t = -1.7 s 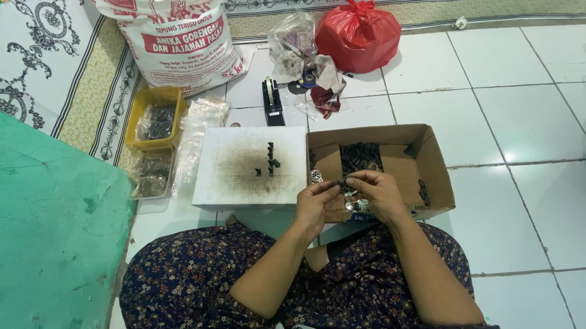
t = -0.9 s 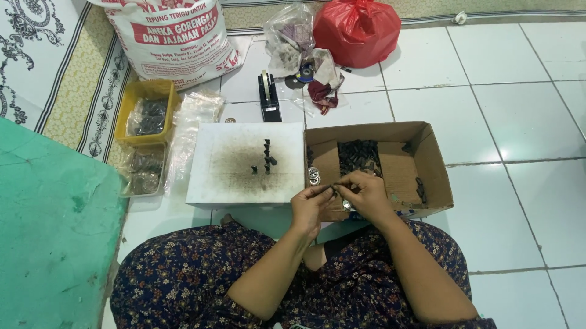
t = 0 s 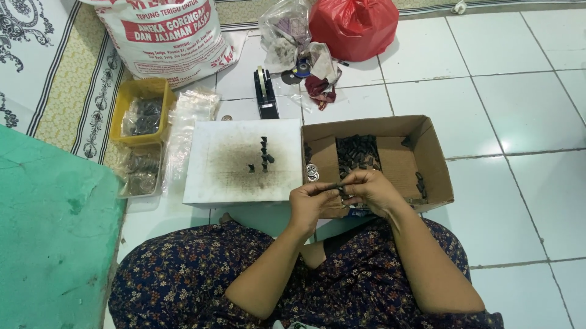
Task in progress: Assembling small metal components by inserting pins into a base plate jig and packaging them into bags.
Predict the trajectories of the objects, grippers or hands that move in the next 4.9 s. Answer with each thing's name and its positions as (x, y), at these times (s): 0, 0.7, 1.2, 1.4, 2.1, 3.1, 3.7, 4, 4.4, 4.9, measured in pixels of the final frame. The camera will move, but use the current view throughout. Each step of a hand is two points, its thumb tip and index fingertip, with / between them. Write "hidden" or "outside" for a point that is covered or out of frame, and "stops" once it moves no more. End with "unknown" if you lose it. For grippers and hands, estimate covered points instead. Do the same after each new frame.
small black metal pin assembly: (340, 189) (333, 180) (258, 174) (242, 159) (242, 157) (244, 161) stops
left hand: (345, 193)/(337, 185) (329, 185)/(325, 177) (262, 180)/(260, 171) (231, 164)/(229, 156) (246, 159)/(247, 145) (346, 174)/(349, 168) (343, 177)/(346, 173) (349, 176)/(350, 167) (355, 171)/(360, 154) (331, 146)/(327, 142)
right hand: (341, 190)/(341, 184) (339, 184)/(335, 177) (269, 179)/(267, 169) (256, 164)/(255, 154) (263, 157)/(259, 154) (380, 169)/(383, 163) (361, 171)/(359, 168) (379, 157)/(381, 156) (367, 168)/(369, 167) (349, 172)/(350, 165)

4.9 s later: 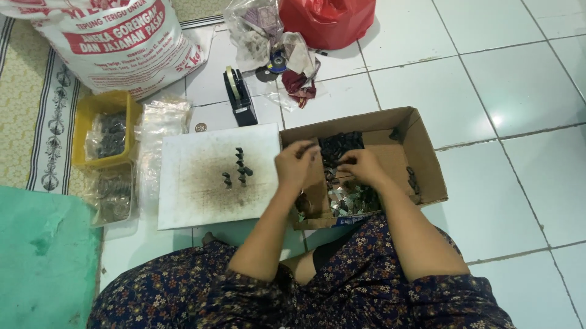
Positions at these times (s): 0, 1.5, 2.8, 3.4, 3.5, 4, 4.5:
small black metal pin assembly: hidden hidden hidden (341, 173) (342, 172) (329, 178) (310, 187)
left hand: (317, 149)/(313, 145) (284, 172)/(281, 169) (338, 197)/(337, 196) (340, 180)/(340, 171) (340, 178)/(340, 171) (334, 184)/(326, 173) (314, 193)/(306, 186)
right hand: (341, 172)/(340, 165) (314, 168)/(308, 159) (371, 185)/(361, 178) (349, 176)/(349, 170) (349, 171)/(348, 167) (386, 145)/(387, 144) (325, 182)/(324, 171)

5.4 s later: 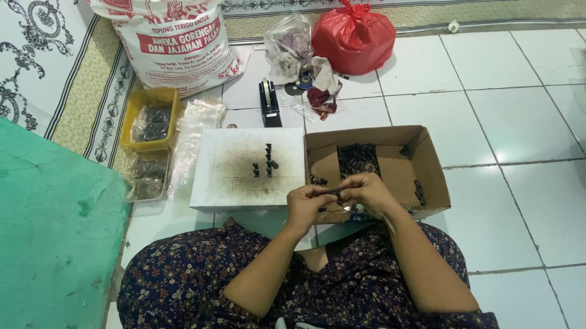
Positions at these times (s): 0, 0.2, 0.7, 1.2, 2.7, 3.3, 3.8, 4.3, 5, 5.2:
small black metal pin assembly: (336, 192) (336, 192) (329, 193) (262, 160) (255, 160) stops
small black metal pin assembly: hidden hidden hidden hidden hidden hidden (355, 184) (358, 184) (340, 182) (316, 182)
left hand: (335, 196)/(329, 190) (336, 195)/(330, 190) (328, 198)/(324, 192) (259, 166)/(257, 157) (311, 159)/(309, 150) (353, 194)/(355, 190) (354, 187)/(353, 182) (357, 189)/(355, 186) (343, 186)/(340, 181) (315, 187)/(312, 182)
right hand: (340, 196)/(338, 188) (339, 196)/(339, 189) (333, 196)/(333, 191) (269, 161)/(270, 154) (392, 174)/(393, 170) (376, 188)/(376, 187) (358, 185)/(363, 182) (357, 185)/(358, 182) (385, 156)/(385, 156) (356, 162)/(363, 152)

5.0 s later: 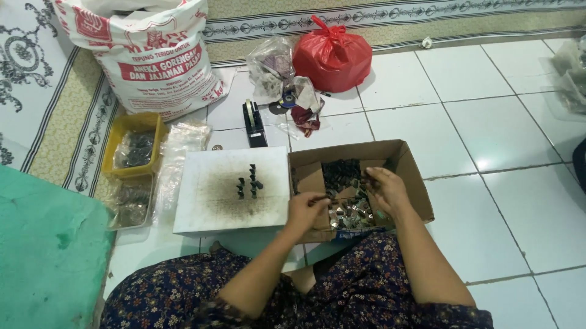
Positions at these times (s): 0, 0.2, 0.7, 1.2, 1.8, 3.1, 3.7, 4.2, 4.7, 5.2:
small black metal pin assembly: (326, 197) (300, 200) (281, 201) (283, 211) (287, 212) (237, 168) (236, 172) stops
left hand: (328, 202)/(325, 197) (299, 204)/(297, 199) (279, 206)/(280, 203) (280, 211)/(282, 209) (283, 212)/(283, 210) (230, 168)/(230, 159) (249, 164)/(244, 157) (339, 204)/(341, 201) (337, 199)/(337, 196) (328, 188)/(321, 186)
right hand: (369, 170)/(369, 169) (340, 177)/(347, 167) (289, 202)/(287, 193) (293, 214)/(288, 208) (294, 217)/(293, 208) (250, 170)/(248, 168) (330, 155)/(327, 149) (361, 196)/(361, 195) (357, 195)/(357, 197) (346, 182)/(348, 178)

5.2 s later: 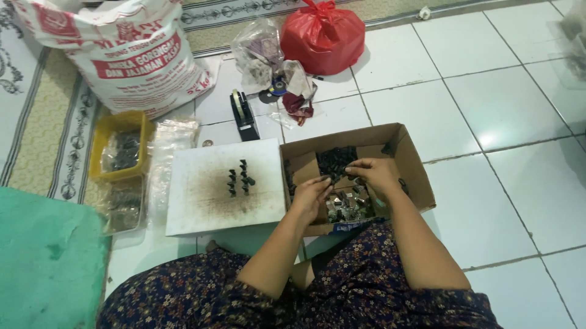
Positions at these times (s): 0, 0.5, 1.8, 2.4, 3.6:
small black pin: (329, 180) (324, 186) (329, 189) (300, 193) (297, 194)
small metal clip: (348, 170) (330, 188) (344, 184) (337, 189) (317, 191)
left hand: (330, 180)/(324, 177) (326, 190)/(322, 183) (330, 192)/(328, 186) (309, 196)/(299, 191) (304, 194)/(290, 183)
right hand: (349, 173)/(351, 168) (332, 190)/(330, 184) (345, 182)/(346, 180) (336, 187)/(341, 180) (320, 196)/(321, 188)

